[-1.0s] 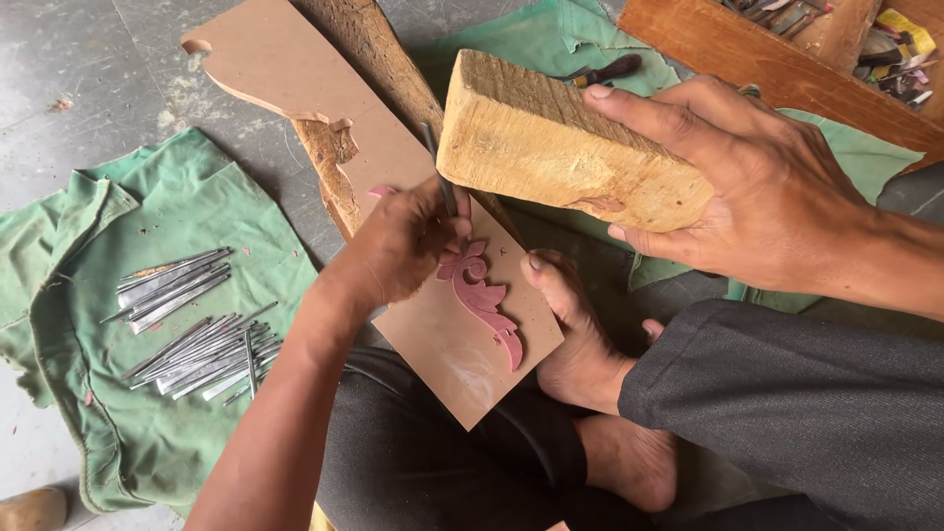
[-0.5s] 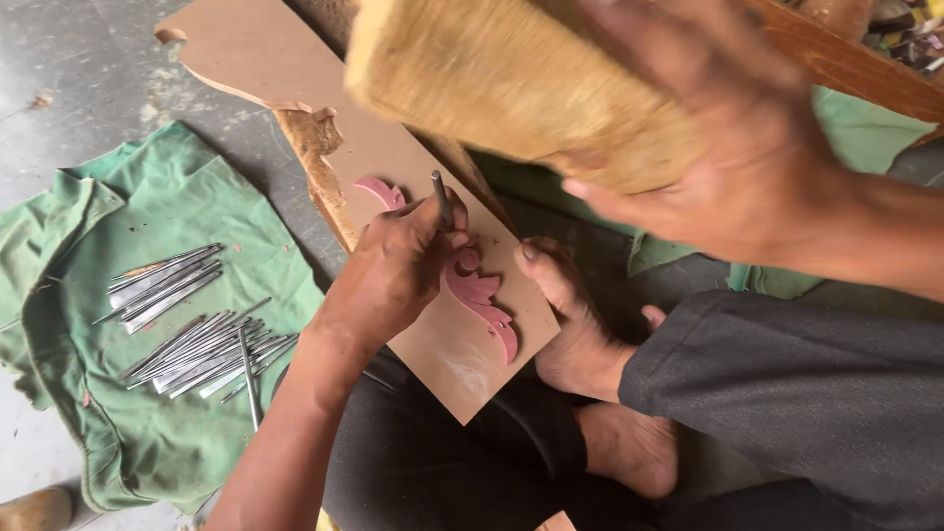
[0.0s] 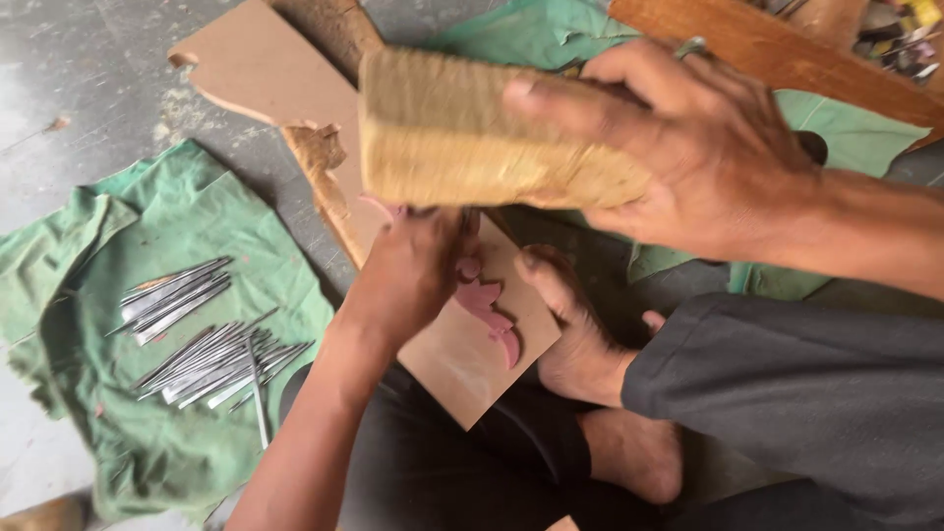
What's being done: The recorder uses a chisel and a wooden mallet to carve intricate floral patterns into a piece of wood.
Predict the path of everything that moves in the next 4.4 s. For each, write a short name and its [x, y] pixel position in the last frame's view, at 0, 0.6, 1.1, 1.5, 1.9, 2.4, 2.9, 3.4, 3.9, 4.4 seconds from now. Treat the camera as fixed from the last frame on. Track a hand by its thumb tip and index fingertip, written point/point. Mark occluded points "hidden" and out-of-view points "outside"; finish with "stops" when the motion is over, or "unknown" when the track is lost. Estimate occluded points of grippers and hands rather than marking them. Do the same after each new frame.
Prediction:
wooden block mallet: [501, 133] [488, 128] [527, 84] [531, 106] [533, 108] [513, 68] [531, 100] [526, 73] [536, 74] [610, 116]
thin metal chisel: [466, 223] [469, 213] [471, 204] [423, 175] [451, 189] [460, 190] [444, 187] [473, 185] [480, 189] [349, 214]
left hand: [461, 236]/[462, 227] [459, 230]/[456, 224] [469, 232]/[468, 216] [471, 219]/[455, 217] [470, 227]/[458, 210] [472, 233]/[464, 219] [470, 226]/[462, 216] [482, 229]/[473, 215] [481, 230]/[478, 205] [403, 255]/[400, 241]
right hand: [585, 212]/[521, 113] [579, 222]/[518, 89] [585, 191]/[556, 58] [597, 206]/[557, 64] [598, 210]/[555, 62] [572, 198]/[574, 15] [598, 200]/[554, 65] [594, 190]/[573, 10] [604, 190]/[559, 53] [662, 209]/[641, 62]

